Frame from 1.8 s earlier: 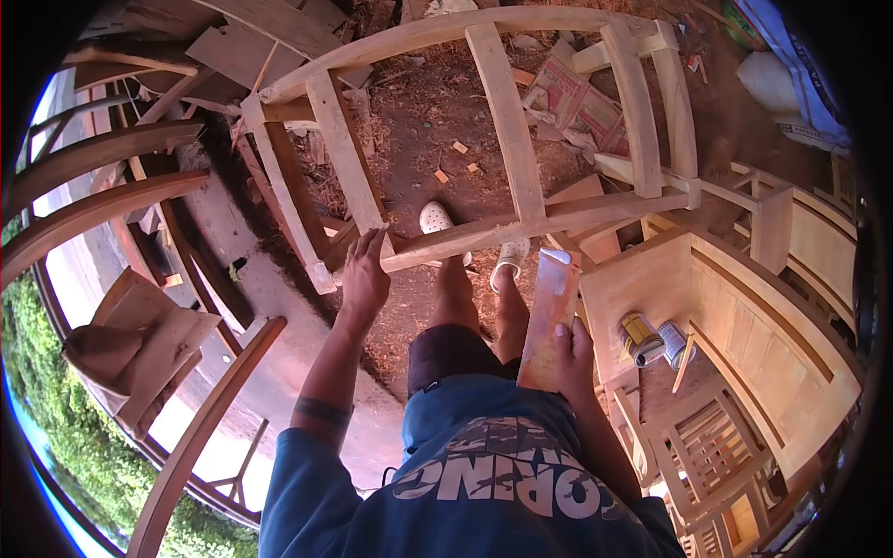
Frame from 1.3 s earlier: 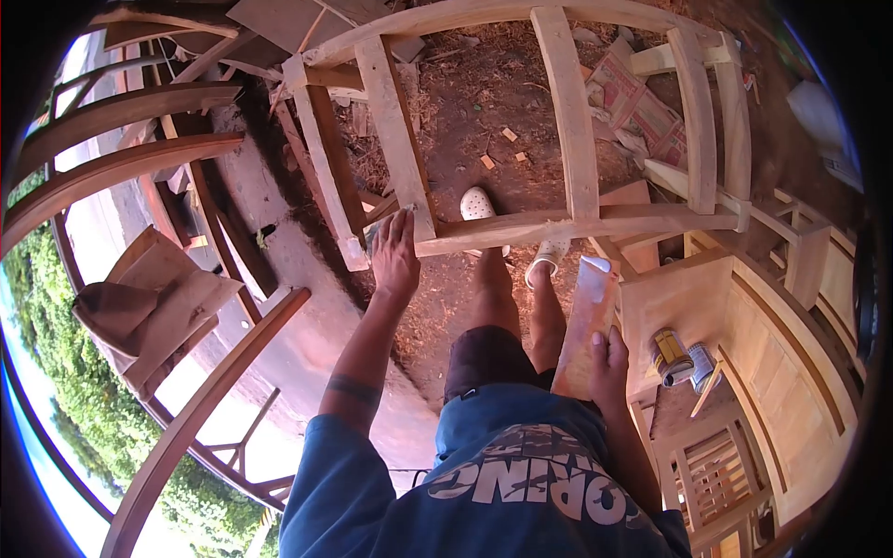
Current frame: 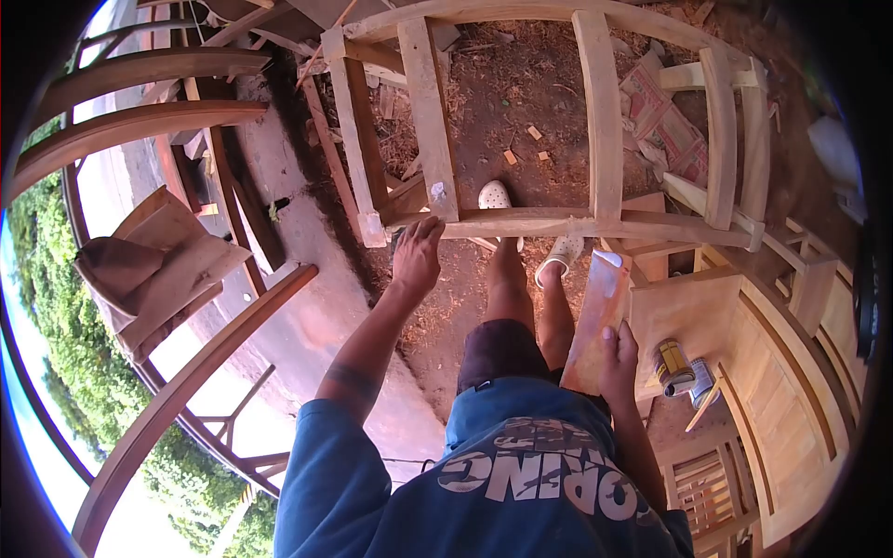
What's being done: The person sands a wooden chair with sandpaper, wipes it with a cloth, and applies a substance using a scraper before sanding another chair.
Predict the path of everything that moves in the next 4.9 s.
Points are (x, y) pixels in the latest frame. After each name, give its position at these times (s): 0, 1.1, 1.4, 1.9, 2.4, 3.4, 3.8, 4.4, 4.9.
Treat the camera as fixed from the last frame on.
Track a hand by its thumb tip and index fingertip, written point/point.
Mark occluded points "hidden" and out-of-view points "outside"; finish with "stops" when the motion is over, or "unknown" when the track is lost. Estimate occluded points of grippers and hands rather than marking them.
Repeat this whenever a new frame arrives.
dark metal scraper blade: (398, 243) (399, 283) (404, 268) (414, 241) (410, 240) (412, 233) (413, 236) (417, 248) (421, 252)
wooden mixing board with putty: (597, 321) (610, 333) (598, 336) (595, 342) (590, 342) (595, 346) (593, 343) (599, 340) (604, 340)
left hand: (428, 242)/(438, 217) (393, 285)/(404, 262) (385, 242)/(394, 220) (409, 223)/(430, 219) (416, 256)/(427, 228) (405, 220)/(424, 212) (443, 241)/(451, 221) (441, 255)/(450, 237) (435, 231)/(440, 231)
right hand: (609, 326)/(605, 336) (623, 343)/(617, 347) (612, 343)/(611, 354) (607, 349)/(602, 352) (601, 349)/(601, 357) (606, 351)/(605, 362) (605, 349)/(600, 355) (610, 345)/(611, 359) (614, 345)/(614, 358)

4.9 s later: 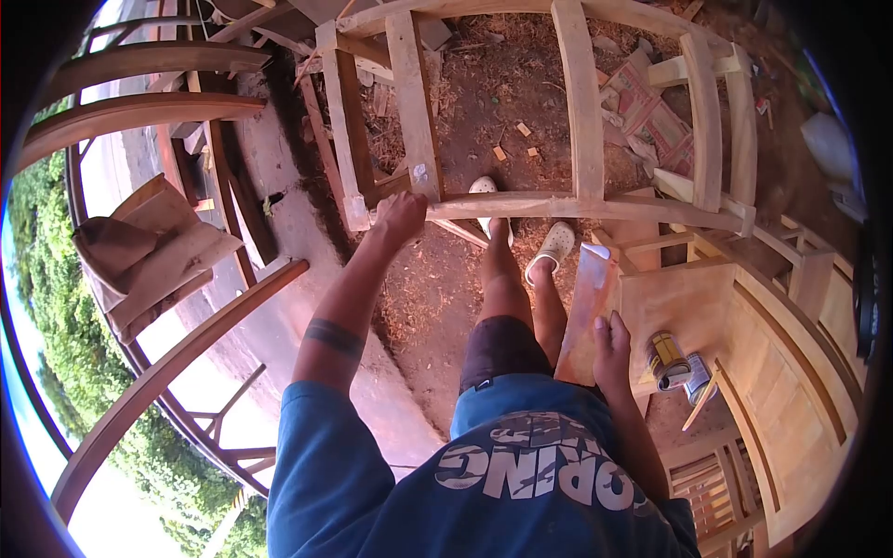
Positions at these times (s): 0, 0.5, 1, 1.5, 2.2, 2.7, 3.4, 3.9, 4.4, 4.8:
dark metal scraper blade: (402, 231) (406, 236) (410, 255) (448, 248) (496, 218) (473, 195) (466, 226) (524, 162) (597, 135) (610, 80)
wooden mixing board with putty: (587, 314) (580, 314) (585, 310) (588, 309) (614, 354) (616, 336) (627, 327) (616, 338) (600, 356) (602, 370)
left hand: (416, 208)/(421, 211) (406, 248)/(417, 236) (396, 257)/(410, 242) (435, 264)/(442, 227) (526, 240)/(520, 222) (466, 190)/(468, 180) (462, 212)/(443, 213) (535, 155)/(515, 150) (604, 112)/(592, 101) (623, 73)/(609, 62)
right hand: (599, 318)/(599, 333) (590, 320)/(588, 332) (600, 331)/(597, 344) (612, 340)/(612, 355) (641, 383)/(635, 393) (651, 356)/(642, 363) (662, 336)/(654, 348) (657, 348)/(645, 349) (643, 366)/(632, 361) (653, 387)/(644, 375)

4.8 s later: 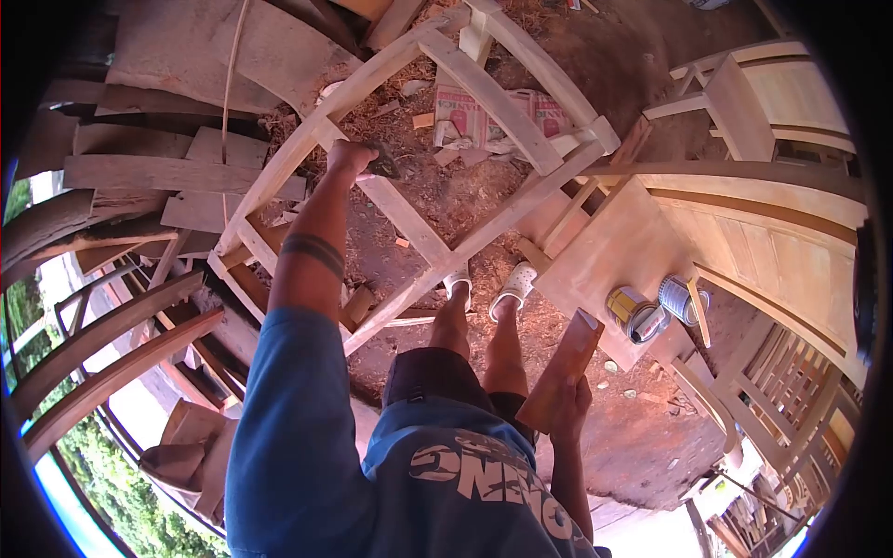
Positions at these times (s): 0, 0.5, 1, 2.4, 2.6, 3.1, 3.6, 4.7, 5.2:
dark metal scraper blade: (380, 163) hidden hidden (595, 302) (595, 302) (595, 302) (595, 302) hidden hidden
wooden mixing board with putty: (561, 370) (550, 363) (546, 361) (596, 269) (596, 269) (596, 269) (596, 269) hidden hidden
left hand: (377, 153)/(366, 151) (398, 158)/(400, 151) (310, 266)/(308, 261) (583, 306)/(565, 305) (634, 383)/(617, 382) (753, 468)/(746, 467) (783, 397)/(774, 397) (747, 448)/(742, 447) (742, 493)/(741, 488)
right hand: (572, 377)/(562, 370) (569, 368)/(558, 367) (573, 375)/(563, 373) (557, 493)/(553, 494) (589, 472)/(585, 470) (679, 522)/(707, 512) (742, 459)/(739, 454) (674, 475)/(673, 470) (647, 487)/(647, 483)

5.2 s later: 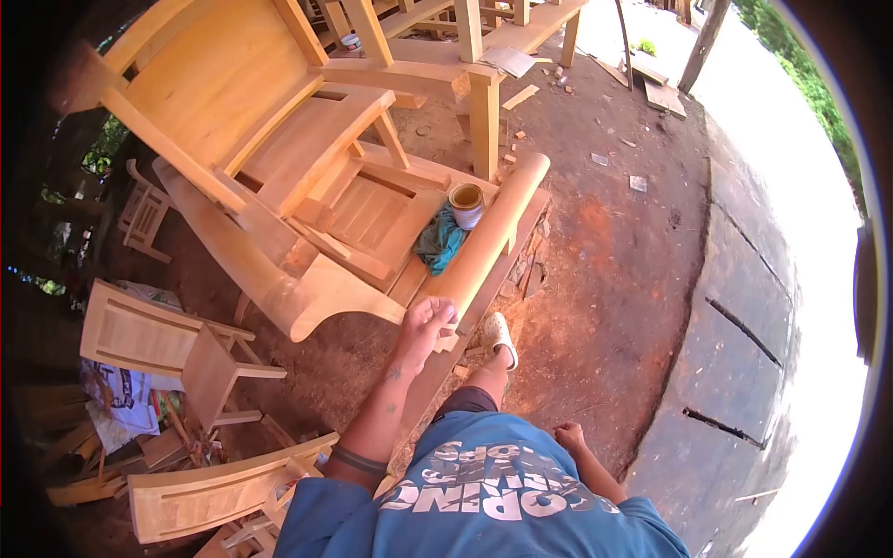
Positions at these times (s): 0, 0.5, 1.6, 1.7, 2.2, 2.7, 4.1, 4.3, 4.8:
open tin can with brown residue: (466, 205) (472, 204) (411, 279) stops
teal cloth rag: (440, 240) (440, 240) (440, 240) (440, 240) (440, 240) (460, 230) (453, 214) (453, 213) (442, 213)
left hand: (450, 308)/(452, 305) (481, 199)/(469, 169) (446, 246)/(427, 233) (449, 243)/(437, 236) (418, 239)/(419, 246) (446, 228)/(440, 228) (445, 200)/(440, 199) (450, 185)/(452, 194) (450, 179)/(446, 176)
right hand: (556, 432)/(553, 429) (625, 368)/(623, 366) (636, 292)/(634, 295) (637, 290)/(635, 294) (544, 189)/(540, 194) (563, 203)/(560, 209) (462, 177)/(459, 185) (452, 200)/(447, 204) (451, 185)/(451, 188)

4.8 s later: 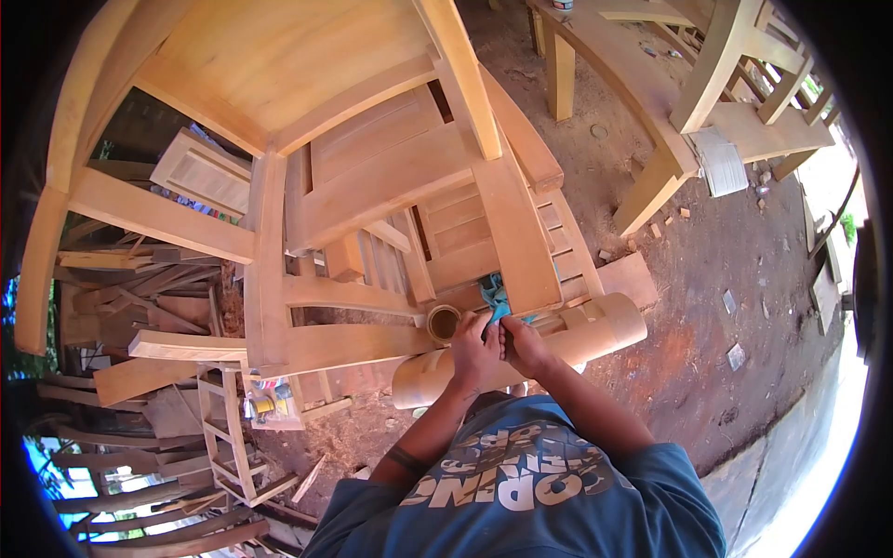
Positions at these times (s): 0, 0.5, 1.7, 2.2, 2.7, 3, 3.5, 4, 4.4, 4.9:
left hand: (496, 326)/(497, 316) (513, 349)/(512, 343) (433, 294)/(450, 273) (430, 301)/(450, 282) (443, 311)/(463, 287) (439, 296)/(452, 281) (465, 306)/(479, 288) (472, 300)/(468, 276) (466, 292)/(458, 275) (485, 306)/(459, 281)
right hand: (500, 320)/(495, 326) (490, 332)/(490, 325) (485, 318)/(475, 304) (467, 327)/(463, 309) (477, 326)/(479, 303) (432, 350)/(430, 317) (463, 330)/(465, 302) (481, 316)/(474, 304) (466, 321)/(456, 303) (466, 325)/(461, 304)

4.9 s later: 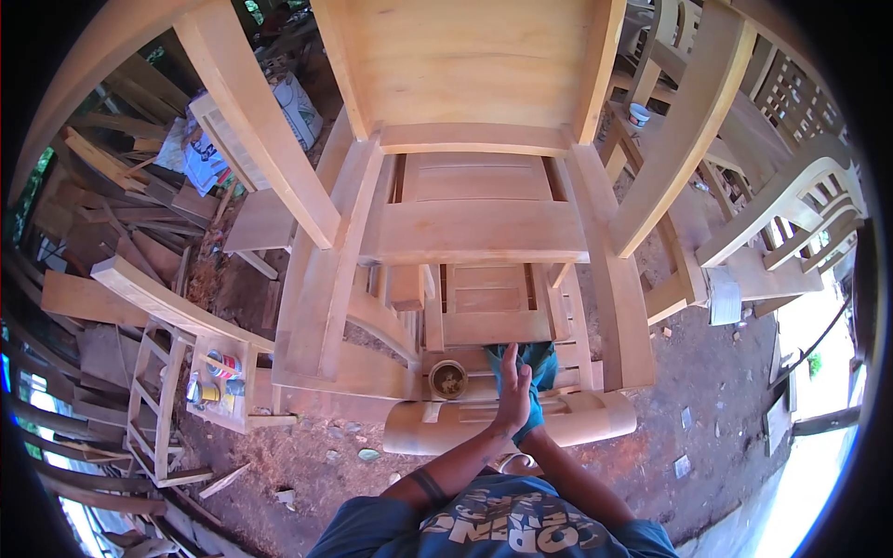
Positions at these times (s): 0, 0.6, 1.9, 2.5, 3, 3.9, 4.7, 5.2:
left hand: (534, 376)/(516, 347) (554, 366)/(530, 330) (500, 345)/(488, 334) unknown

